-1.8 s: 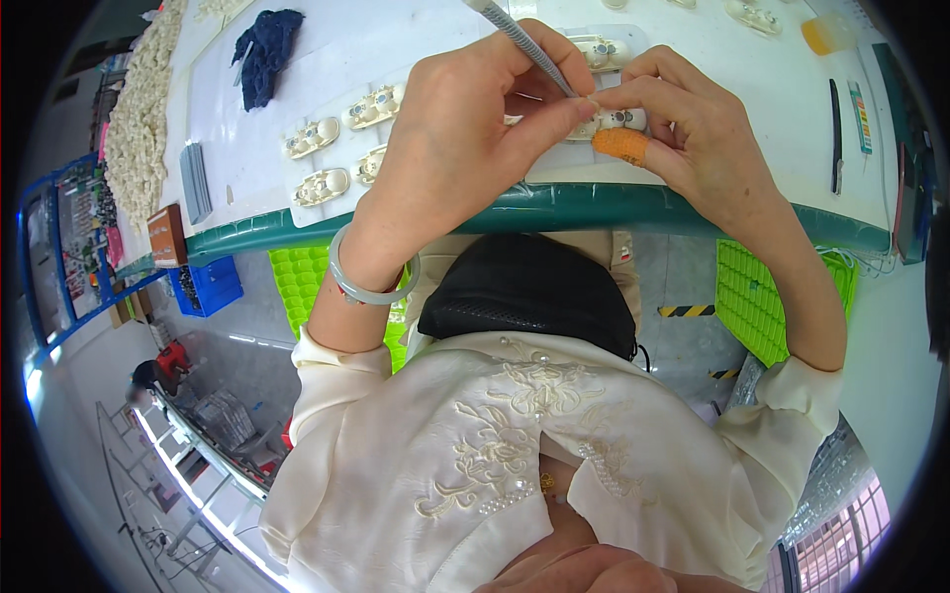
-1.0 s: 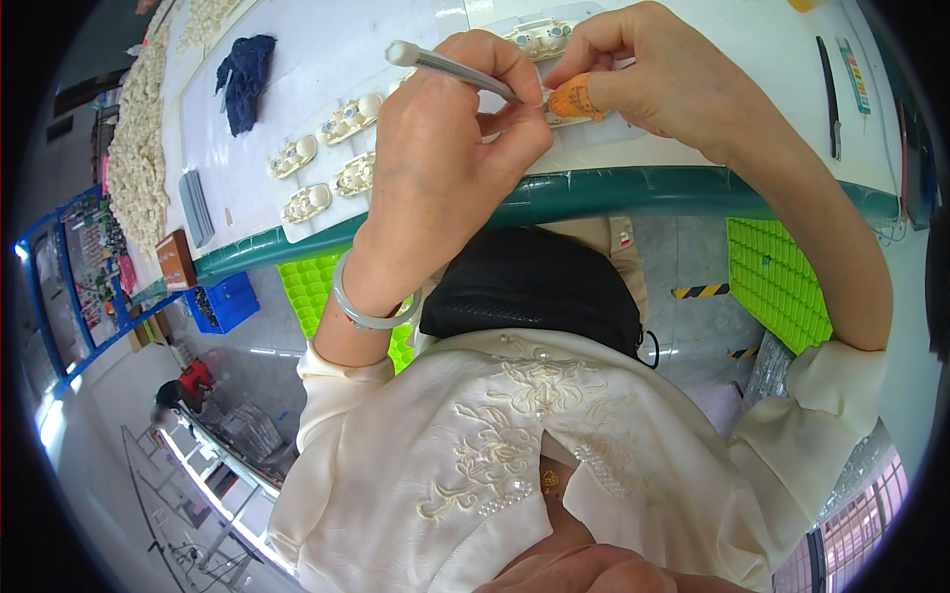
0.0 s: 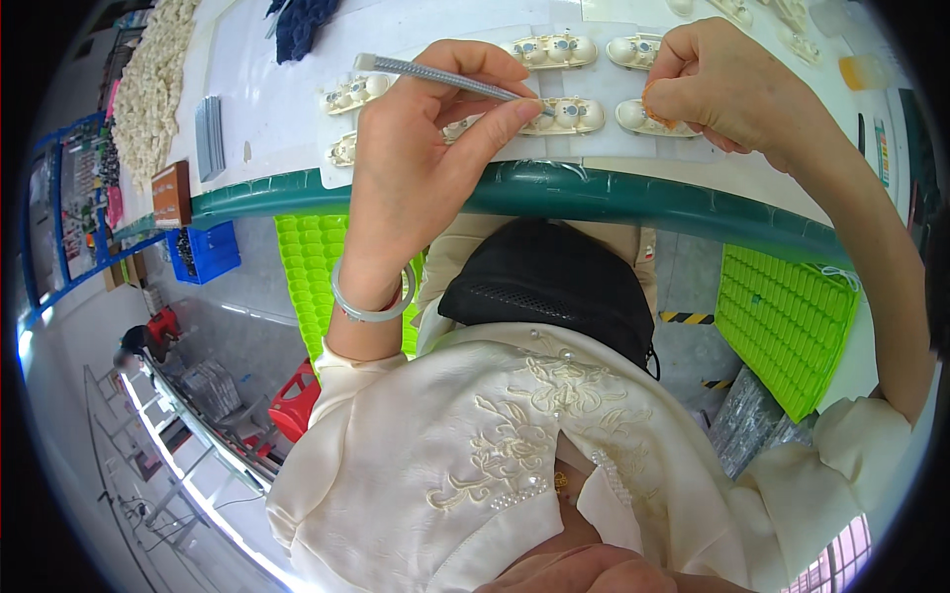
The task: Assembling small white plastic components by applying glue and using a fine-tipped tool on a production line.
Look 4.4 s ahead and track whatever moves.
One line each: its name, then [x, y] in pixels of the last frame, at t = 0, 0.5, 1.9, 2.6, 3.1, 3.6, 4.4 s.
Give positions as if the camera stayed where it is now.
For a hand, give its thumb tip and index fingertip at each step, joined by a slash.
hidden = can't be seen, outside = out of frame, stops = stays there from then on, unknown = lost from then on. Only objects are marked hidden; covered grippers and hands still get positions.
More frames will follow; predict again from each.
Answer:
gray ribbed rod with white end cap: [448, 79] [482, 54] [472, 63] [281, 74] [378, 84] [397, 73] [397, 72]
left hand: [522, 110]/[508, 70] [525, 98]/[513, 68] [521, 116]/[511, 96] [378, 77]/[353, 50] [444, 121]/[429, 96] [451, 120]/[435, 108] [446, 124]/[435, 113]
right hand: [656, 107]/[665, 106] [693, 98]/[679, 97] [567, 98]/[566, 104] [562, 101]/[570, 120] [568, 96]/[568, 101] [577, 88]/[569, 93] [474, 89]/[489, 99]

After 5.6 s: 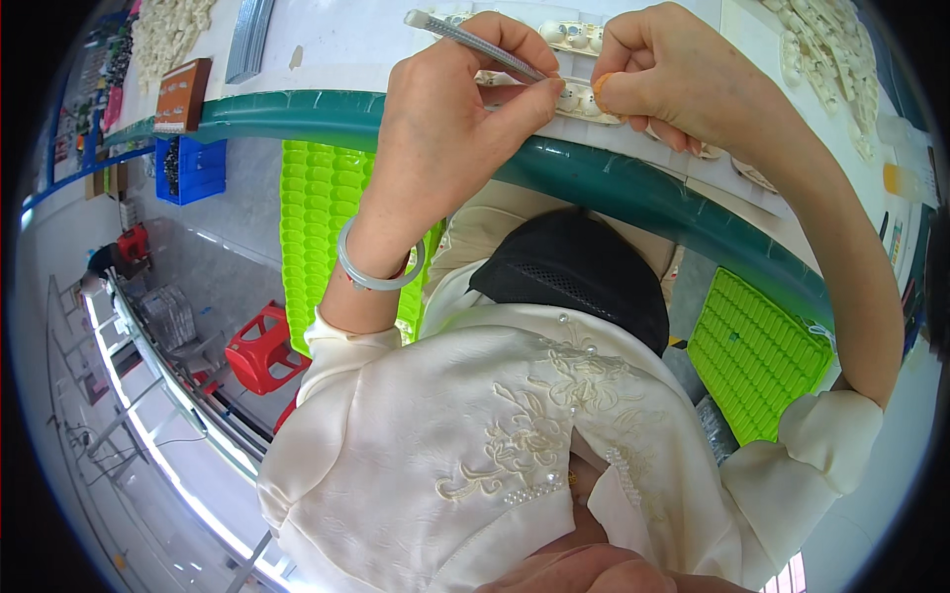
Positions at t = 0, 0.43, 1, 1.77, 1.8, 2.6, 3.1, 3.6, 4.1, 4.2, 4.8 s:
gray ribbed rod with white end cap: [479, 46] [489, 45] [477, 59] [375, 78] [373, 80] [391, 63] [401, 51] [402, 61] [387, 59] stops
left hand: [553, 93]/[535, 73] [550, 94]/[536, 78] [548, 100]/[537, 85] [457, 87]/[436, 54] [459, 88]/[438, 55] [462, 85]/[445, 59] [469, 85]/[454, 64] [468, 83]/[452, 65] [432, 56]/[416, 43] [437, 61]/[423, 53] [449, 82]/[438, 76]
right hand: [607, 99]/[624, 106] [611, 96]/[620, 105] [576, 83]/[582, 101] [576, 94]/[583, 109] [578, 91]/[584, 107] [577, 88]/[582, 101] [577, 71]/[585, 85] [484, 73]/[480, 79] [497, 77]/[514, 85] [501, 74]/[515, 80] [502, 69]/[504, 73]

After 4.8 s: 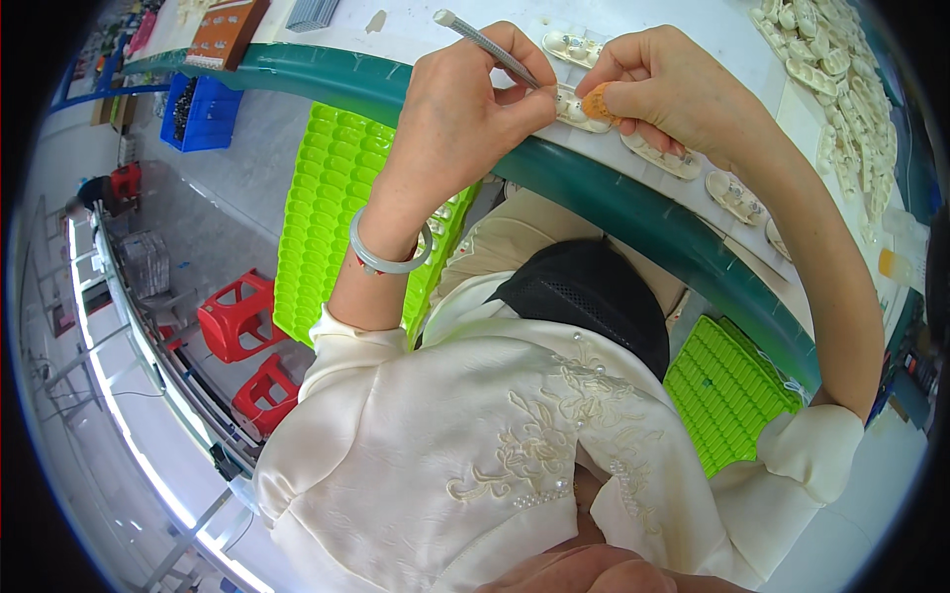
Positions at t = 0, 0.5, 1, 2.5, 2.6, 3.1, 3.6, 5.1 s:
gray ribbed rod with white end cap: [491, 50] [491, 64] [471, 65] outside outside outside hidden hidden
left hand: [542, 94]/[533, 84] [545, 102]/[536, 91] [532, 101]/[520, 91] outside outside outside [489, 23]/[503, 19] [471, 80]/[470, 55]
right hand: [595, 97]/[591, 101] [579, 90]/[571, 95] [566, 88]/[568, 92] [571, 97]/[578, 103] [572, 100]/[578, 104] [573, 102]/[581, 105] [568, 105]/[576, 109] [835, 296]/[825, 295]

